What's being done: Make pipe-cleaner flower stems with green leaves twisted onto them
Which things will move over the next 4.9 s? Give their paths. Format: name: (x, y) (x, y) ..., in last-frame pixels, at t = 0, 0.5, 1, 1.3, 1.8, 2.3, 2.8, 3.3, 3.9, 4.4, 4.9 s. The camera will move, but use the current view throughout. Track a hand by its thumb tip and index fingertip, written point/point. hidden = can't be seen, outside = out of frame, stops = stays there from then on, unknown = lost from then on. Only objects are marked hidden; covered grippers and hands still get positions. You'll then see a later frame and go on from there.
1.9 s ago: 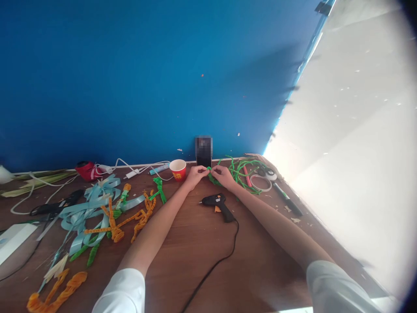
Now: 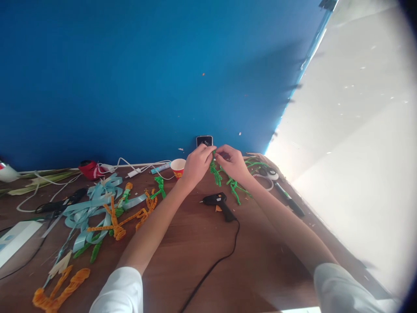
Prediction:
green pipe-cleaner stem with loop: (214, 170) (211, 170) (214, 163) (207, 154) (194, 146) (187, 144) (191, 150) (197, 160) (198, 159) stops
black hot glue gun: (220, 203) (220, 203) (220, 203) (220, 203) (215, 202) (215, 190) (230, 145) (238, 145) (225, 147) (225, 148) (221, 150)
left hand: (211, 154)/(217, 149) (209, 153)/(215, 152) (217, 154)/(218, 149) (210, 147)/(211, 150) (197, 139)/(200, 142) (191, 135)/(194, 137) (193, 146)/(195, 149) (204, 157)/(203, 161) (204, 160)/(199, 164) (200, 155)/(196, 162) (201, 153)/(197, 163)
right hand: (217, 154)/(215, 156) (216, 155)/(214, 157) (218, 153)/(217, 153) (222, 167)/(220, 164) (223, 212)/(219, 203) (224, 197)/(220, 189) (228, 151)/(230, 152) (226, 154)/(234, 155) (222, 160)/(224, 157) (222, 161)/(220, 160) (218, 160)/(215, 162)

